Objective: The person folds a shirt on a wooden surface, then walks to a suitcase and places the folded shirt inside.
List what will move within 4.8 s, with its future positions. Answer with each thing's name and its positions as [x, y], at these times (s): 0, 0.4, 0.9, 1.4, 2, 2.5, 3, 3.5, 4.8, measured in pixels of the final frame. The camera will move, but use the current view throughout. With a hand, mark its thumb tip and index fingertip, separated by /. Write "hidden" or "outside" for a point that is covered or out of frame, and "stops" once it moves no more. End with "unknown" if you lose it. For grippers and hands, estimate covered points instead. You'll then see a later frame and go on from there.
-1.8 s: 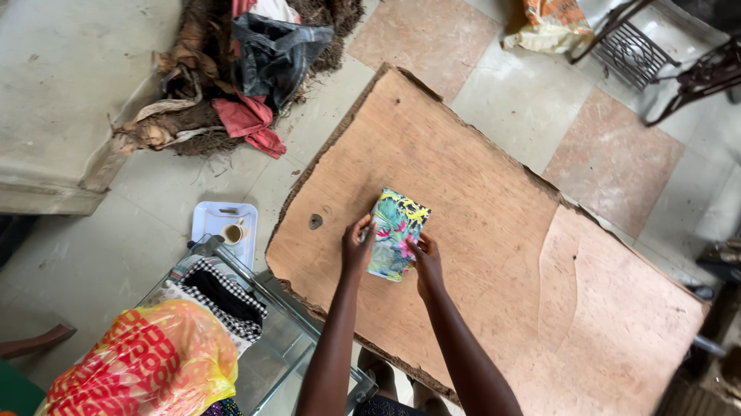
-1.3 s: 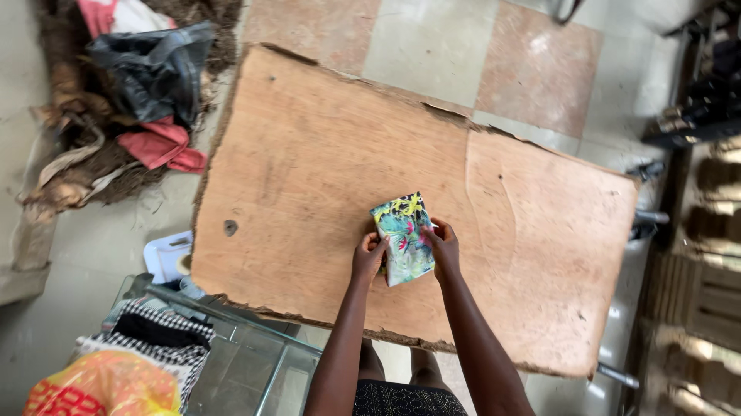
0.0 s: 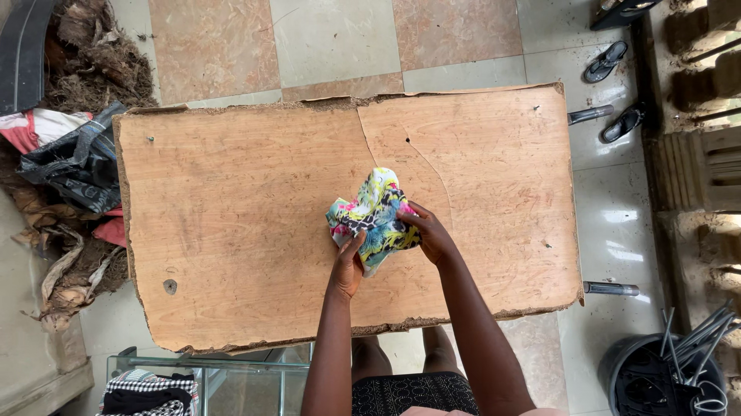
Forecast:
floral and leopard print shirt: [375, 222] [389, 228] [393, 230] [442, 235] [426, 229] [414, 232] [399, 248] [398, 228] [399, 224]
left hand: [361, 232]/[373, 224] [355, 223]/[364, 215] [401, 221]/[388, 210] [449, 244]/[452, 235] [390, 260]/[369, 233] [376, 264]/[359, 238] [337, 283]/[335, 273] [330, 202]/[320, 191] [353, 254]/[350, 246]
right hand: [400, 214]/[393, 207] [414, 229]/[406, 225] [427, 234]/[444, 194] [492, 230]/[498, 212] [528, 219]/[534, 200] [464, 248]/[472, 224] [464, 239]/[464, 234] [468, 170]/[471, 162] [444, 231]/[447, 220]

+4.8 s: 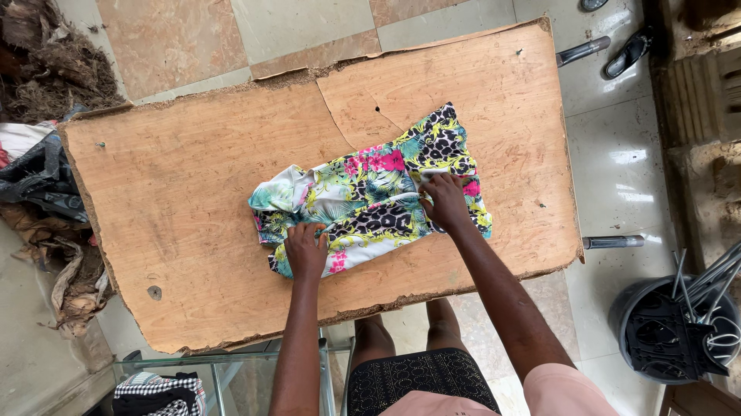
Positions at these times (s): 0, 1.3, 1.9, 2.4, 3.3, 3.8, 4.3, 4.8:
floral and leopard print shirt: [370, 199] [374, 224] [375, 219] [361, 179] [354, 189] [349, 200] [338, 203] [333, 211]
left hand: [325, 236]/[321, 228] [343, 319]/[340, 310] [340, 263]/[312, 226] [326, 227]/[299, 188] [317, 264]/[302, 230] [320, 301]/[299, 283] [301, 321]/[287, 315] [277, 316]/[258, 317]
right hand: [419, 201]/[421, 189] [459, 281]/[457, 278] [419, 227]/[421, 195] [410, 194]/[415, 160] [449, 241]/[456, 211] [421, 248]/[414, 225] [398, 265]/[396, 249] [385, 272]/[383, 261]

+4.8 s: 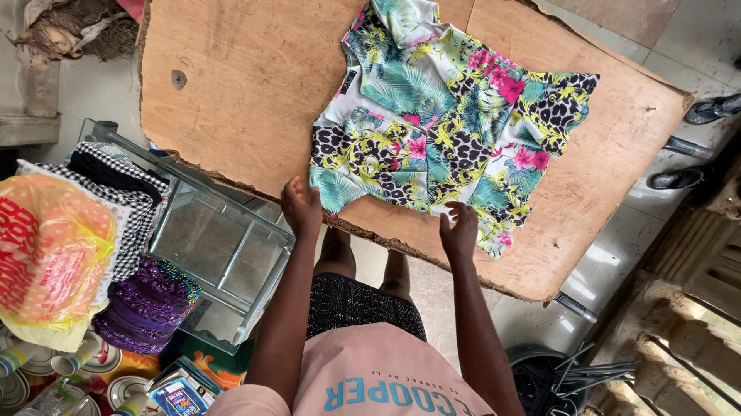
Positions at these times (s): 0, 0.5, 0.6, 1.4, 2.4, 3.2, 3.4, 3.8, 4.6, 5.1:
floral and leopard print shirt: [437, 128] [437, 132] [437, 133] [442, 129] [464, 132] [472, 132] [472, 131] [472, 130] [471, 127] [471, 123]
left hand: [316, 189]/[298, 178] [329, 191]/[325, 194] [329, 188]/[328, 192] [319, 160]/[313, 162] [399, 179]/[401, 129] [423, 171]/[426, 116] [421, 170]/[426, 112] [420, 170]/[425, 112] [420, 166]/[424, 108] [422, 165]/[423, 106]
right hand: [443, 213]/[448, 203] [336, 215]/[342, 194] [332, 215]/[336, 189] [340, 214]/[334, 209] [515, 224]/[550, 204] [563, 177]/[567, 182] [574, 186]/[578, 187] [585, 176]/[597, 171] [610, 139]/[626, 136] [561, 90]/[572, 81]

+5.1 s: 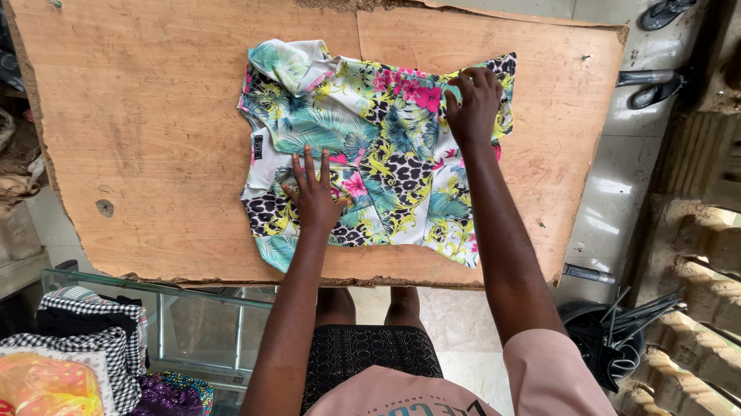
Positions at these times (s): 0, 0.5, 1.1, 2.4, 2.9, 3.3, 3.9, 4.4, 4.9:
left hand: [349, 202]/[325, 149] [349, 202]/[326, 148] [349, 201]/[323, 147] [345, 201]/[320, 146] [343, 148]/[331, 133] [375, 114]/[370, 114] [376, 108]/[375, 116] [310, 78]/[296, 70] [282, 55]/[272, 47]
right hand: [448, 92]/[454, 82] [441, 87]/[445, 74] [445, 81]/[449, 84] [439, 127]/[467, 104] [431, 154]/[459, 131] [425, 157]/[452, 135] stops

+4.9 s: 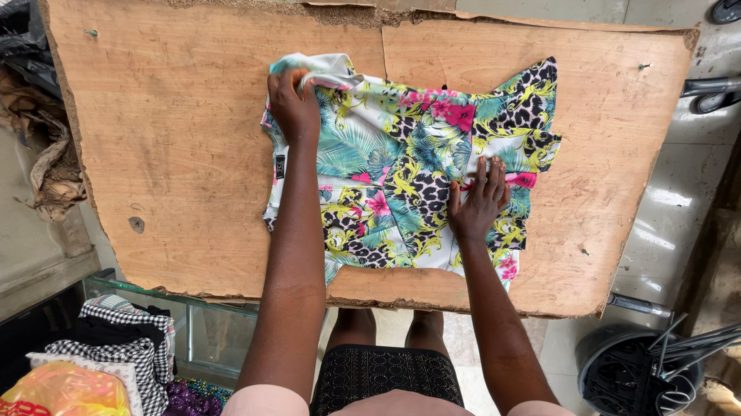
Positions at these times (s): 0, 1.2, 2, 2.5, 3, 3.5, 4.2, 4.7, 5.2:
left hand: [312, 80]/[303, 72] [376, 197]/[373, 190] [303, 194]/[291, 193] [297, 210]/[284, 208] [300, 203]/[293, 201] [320, 232]/[321, 227] [295, 196]/[289, 192] [307, 158]/[296, 158] [317, 140]/[314, 133]
right hand: [455, 181]/[485, 158] [456, 180]/[485, 157] [454, 183]/[486, 158] [383, 249]/[391, 222] [373, 256]/[379, 223] stops

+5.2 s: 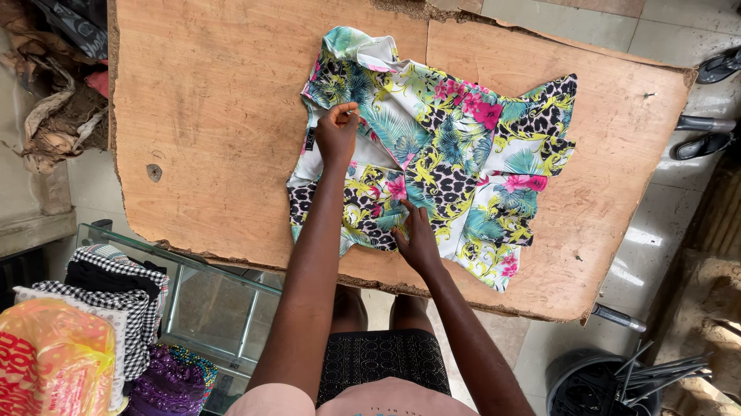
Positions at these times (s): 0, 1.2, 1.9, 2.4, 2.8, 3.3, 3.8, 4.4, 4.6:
floral and leopard print shirt: [426, 161] [418, 165] [431, 175] [435, 180] [428, 203] [431, 197] [442, 185] [448, 168] [455, 165]
left hand: [356, 114]/[355, 108] [291, 210]/[286, 211] [316, 235]/[297, 230] [322, 253]/[314, 254] [313, 281]/[301, 274] [301, 247]/[300, 237] [317, 179]/[316, 172] [339, 107]/[333, 99] [371, 118]/[353, 99]
right hand: [393, 231]/[403, 201] [441, 207]/[444, 200] [526, 278]/[550, 277] [536, 284]/[539, 282] [535, 301]/[540, 295] [555, 281]/[562, 270] [577, 228]/[576, 218] [592, 166]/[593, 154] [571, 164]/[599, 149]

